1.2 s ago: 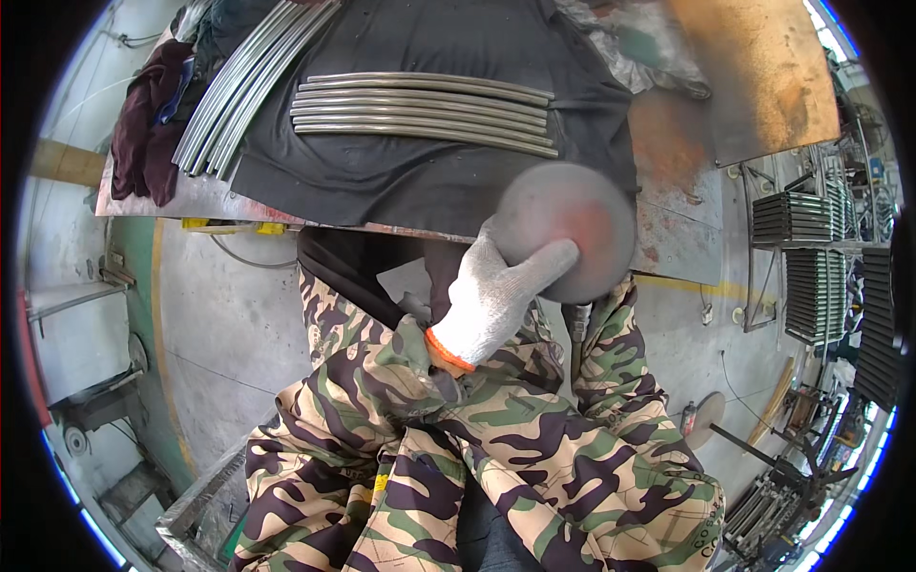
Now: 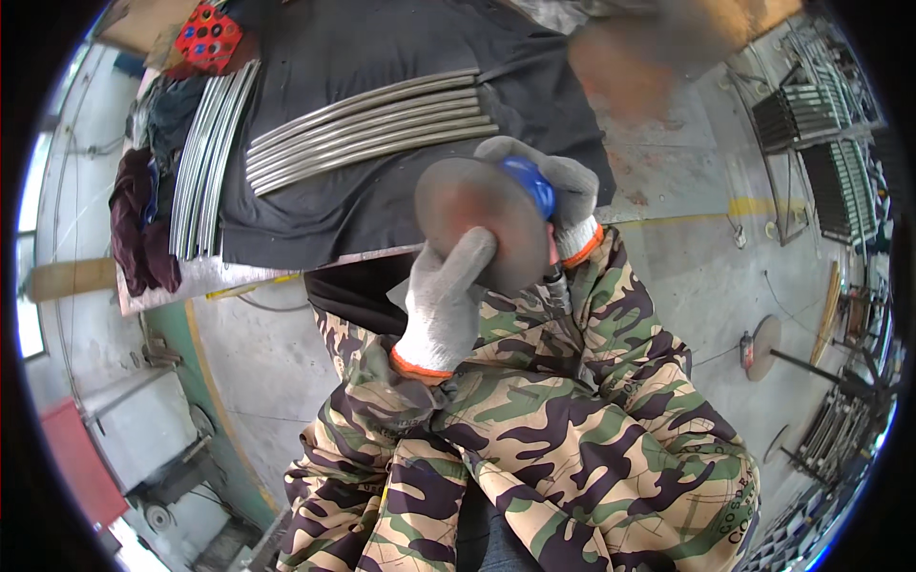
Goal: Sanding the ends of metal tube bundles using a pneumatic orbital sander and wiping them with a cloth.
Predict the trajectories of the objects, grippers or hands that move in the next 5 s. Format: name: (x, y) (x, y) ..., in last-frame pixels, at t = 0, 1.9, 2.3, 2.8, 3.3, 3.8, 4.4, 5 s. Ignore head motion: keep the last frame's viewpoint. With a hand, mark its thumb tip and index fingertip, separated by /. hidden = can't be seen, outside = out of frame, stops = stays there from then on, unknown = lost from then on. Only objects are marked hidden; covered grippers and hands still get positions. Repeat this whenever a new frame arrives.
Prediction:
blue pneumatic orbital sander: (498, 217) (515, 187) (500, 200) (493, 208) (499, 199) (512, 189) (499, 192) (547, 167)
left hand: (460, 231)/(483, 213) (527, 237)/(426, 160) (543, 250)/(430, 128) (430, 205)/(417, 167) (435, 210)/(424, 221) (445, 183)/(429, 212) (444, 221)/(410, 182) (461, 205)/(462, 196)
right hand: (555, 164)/(481, 153) (541, 164)/(514, 146) (533, 158)/(483, 141) (534, 164)/(481, 147) (517, 178)/(492, 148) (542, 166)/(517, 138) (554, 131)/(500, 121) (587, 139)/(535, 132)

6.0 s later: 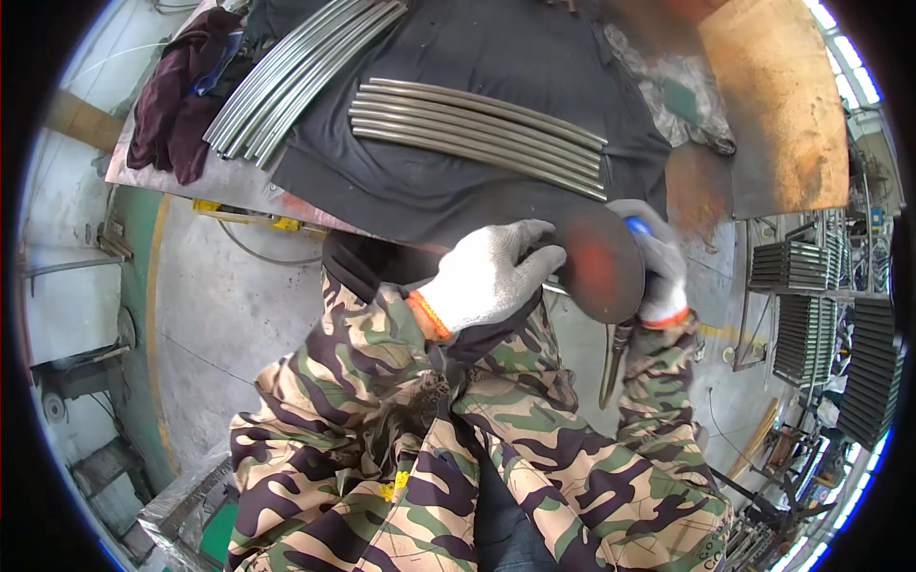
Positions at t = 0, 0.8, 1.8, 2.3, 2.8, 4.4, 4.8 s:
blue pneumatic orbital sander: (605, 260) (583, 156) (610, 160) (585, 157) (571, 148) (507, 131) (500, 100)
left hand: (550, 246)/(548, 227) (511, 114)/(494, 76) (520, 115)/(507, 73) (521, 117)/(510, 83) (466, 110)/(453, 74) (444, 99)/(443, 63) (435, 108)/(439, 68)
right hand: (641, 233)/(618, 210) (587, 134)/(595, 119) (613, 143)/(617, 132) (591, 140)/(596, 130) (563, 130)/(568, 117) (499, 112)/(506, 96) (492, 82)/(501, 72)

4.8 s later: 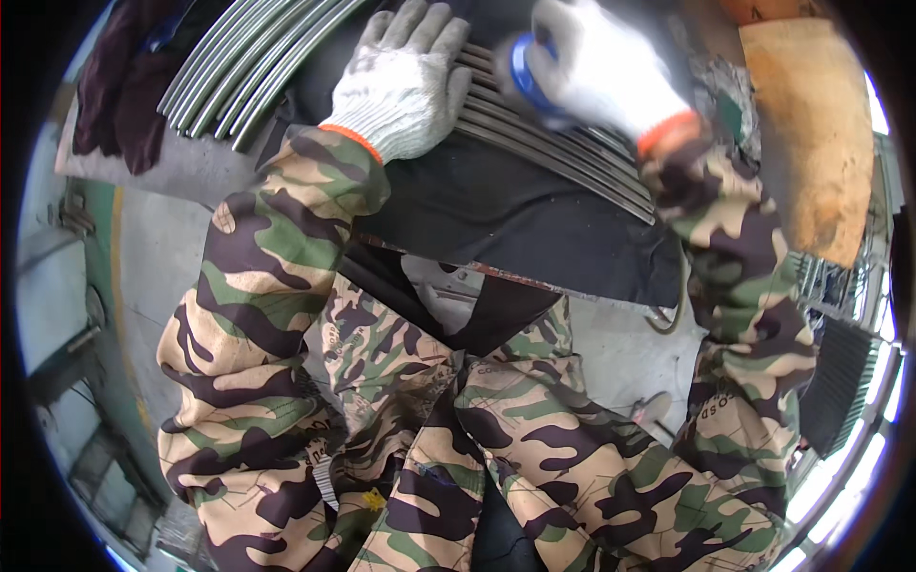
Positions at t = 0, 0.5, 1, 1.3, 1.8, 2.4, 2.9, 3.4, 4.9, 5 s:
blue pneumatic orbital sander: (541, 74) (554, 126) (589, 107) (546, 113) (541, 105) (561, 90) (528, 132) (526, 90) (524, 109) (539, 83)
bundle of six curved metal tubes: (512, 112) (511, 109) (516, 118) (513, 115) (513, 111) (523, 109) (517, 106) (510, 99) (516, 87) (514, 91)
left hand: (454, 69)/(463, 21) (448, 70)/(456, 24) (435, 76)/(446, 26) (437, 73)/(448, 25) (448, 75)/(455, 27) (458, 73)/(468, 26) (464, 69)/(475, 25) (451, 54)/(463, 20) (470, 42)/outside (467, 40)/outside
right hand: (538, 53)/(545, 39) (558, 95)/(561, 76) (591, 95)/(598, 82) (547, 92)/(558, 77) (539, 75)/(559, 67) (560, 69)/(575, 60) (538, 99)/(546, 82) (526, 68)/(545, 58) (537, 83)/(553, 72) (540, 62)/(557, 53)

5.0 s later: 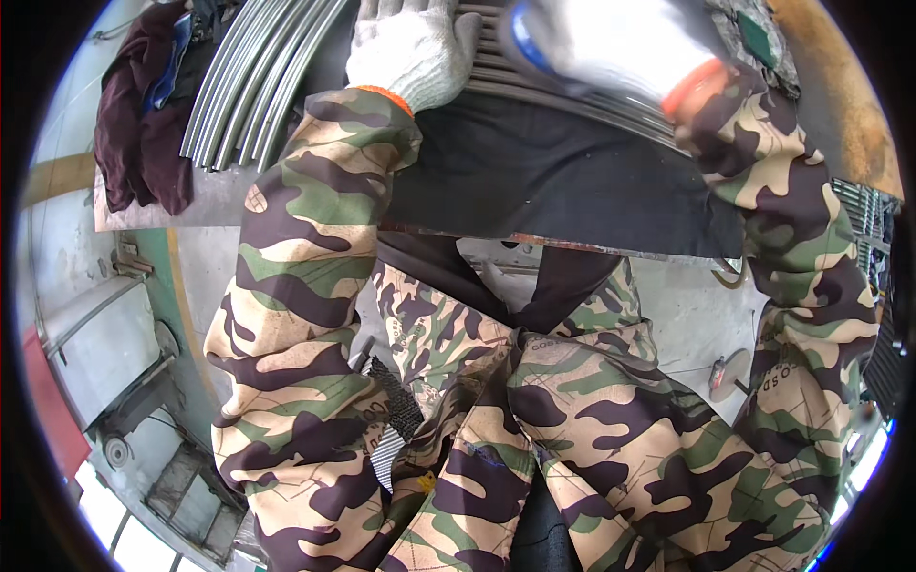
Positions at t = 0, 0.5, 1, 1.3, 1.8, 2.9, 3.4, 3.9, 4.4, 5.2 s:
blue pneumatic orbital sander: (544, 40) (566, 76) (566, 31) (579, 31) (557, 68) (592, 54) (624, 70) (664, 81) (648, 112) (642, 61)
bundle of six curved metal tubes: (527, 54) (529, 62) (521, 69) (536, 68) (528, 73) (532, 73) (546, 80) (558, 79) (538, 80) (534, 82)
left hand: (463, 15)/outside (466, 24)/outside (455, 34)/outside (464, 35)/outside (460, 42)/(459, 0) (458, 45)/outside (460, 45)/(465, 7) (454, 38)/(458, 7) (454, 45)/(446, 2) (453, 60)/(447, 10)
right hand: (538, 17)/(553, 5) (569, 36)/(585, 24) (565, 2)/outside (574, 7)/outside (555, 26)/(570, 15) (593, 26)/(609, 15) (632, 47)/(642, 36) (664, 70)/(673, 59) (664, 96)/(665, 78) (643, 45)/(646, 30)

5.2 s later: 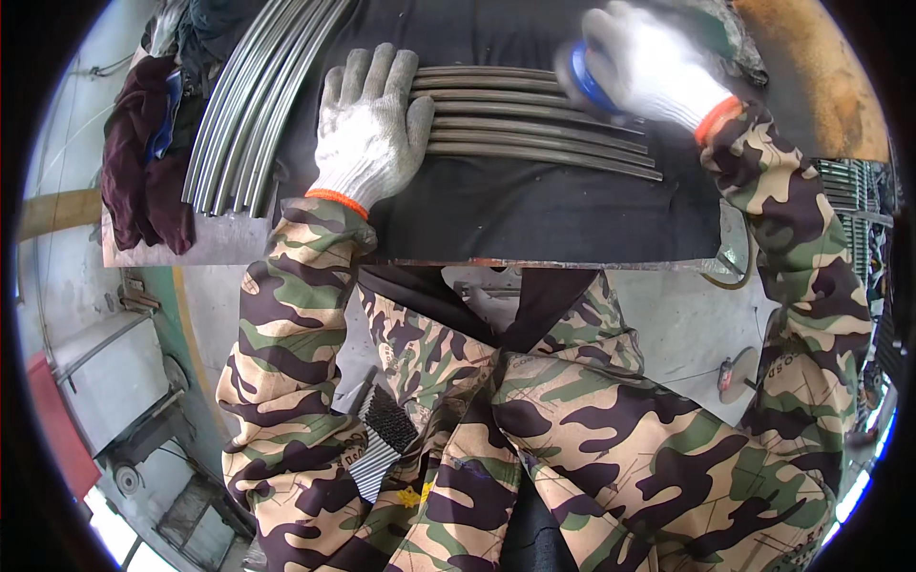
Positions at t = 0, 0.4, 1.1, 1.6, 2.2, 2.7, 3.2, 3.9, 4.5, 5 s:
blue pneumatic orbital sander: (595, 76) (555, 101) (525, 92) (512, 69) (478, 89) (516, 71) (508, 75) (597, 85) (597, 98) (624, 122)
left hand: (419, 100)/(409, 53) (424, 101)/(414, 54) (428, 112)/(410, 60) (422, 93)/(408, 47) (417, 101)/(402, 61) (421, 83)/(400, 44) (417, 82)/(397, 41) (405, 84)/(390, 55) (410, 96)/(404, 60) (414, 92)/(404, 50)
right hand: (594, 60)/(596, 44) (560, 75)/(555, 55) (524, 63)/(535, 48) (507, 48)/(516, 31) (468, 61)/(481, 45) (508, 47)/(519, 32) (506, 46)/(518, 33) (601, 58)/(611, 48) (607, 79)/(609, 64) (627, 96)/(628, 79)

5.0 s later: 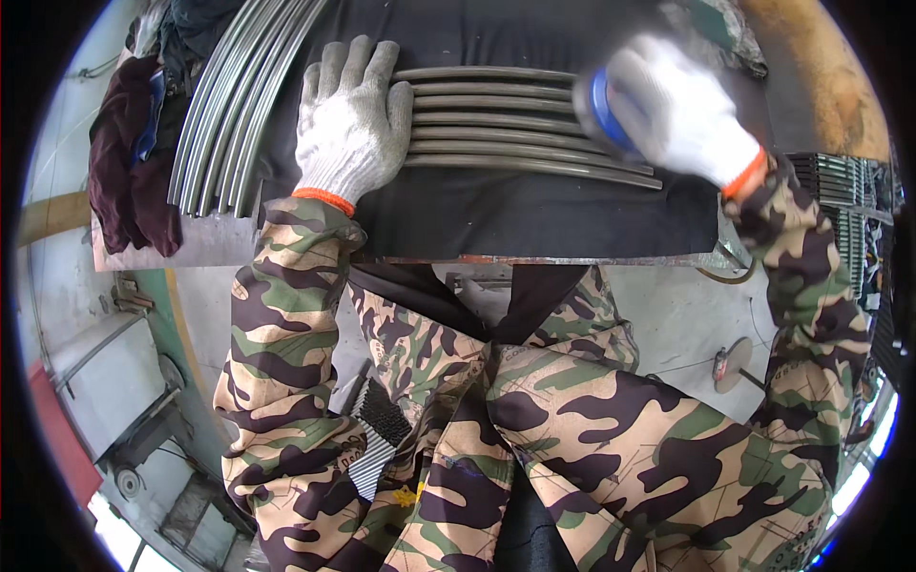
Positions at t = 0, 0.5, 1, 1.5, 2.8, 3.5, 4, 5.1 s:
blue pneumatic orbital sander: (615, 110) (612, 83) (528, 116) (490, 58) (511, 130) (473, 91) (487, 59) (590, 87)
bundle of six curved metal tubes: (490, 117) (489, 121) (484, 119) (483, 118) (467, 116) (512, 125) (497, 132) (497, 121)
left hand: (397, 84)/(386, 41) (397, 99)/(383, 54) (405, 97)/(395, 51) (405, 97)/(399, 53) (380, 91)/(370, 52) (386, 97)/(381, 53) (364, 113)/(358, 72) (373, 96)/(363, 57)
right hand: (618, 84)/(619, 66) (613, 68)/(614, 51) (529, 90)/(517, 61) (479, 39)/(490, 23) (520, 114)/(521, 95) (475, 93)/(476, 72) (481, 63)/(473, 44) (591, 67)/(591, 48)

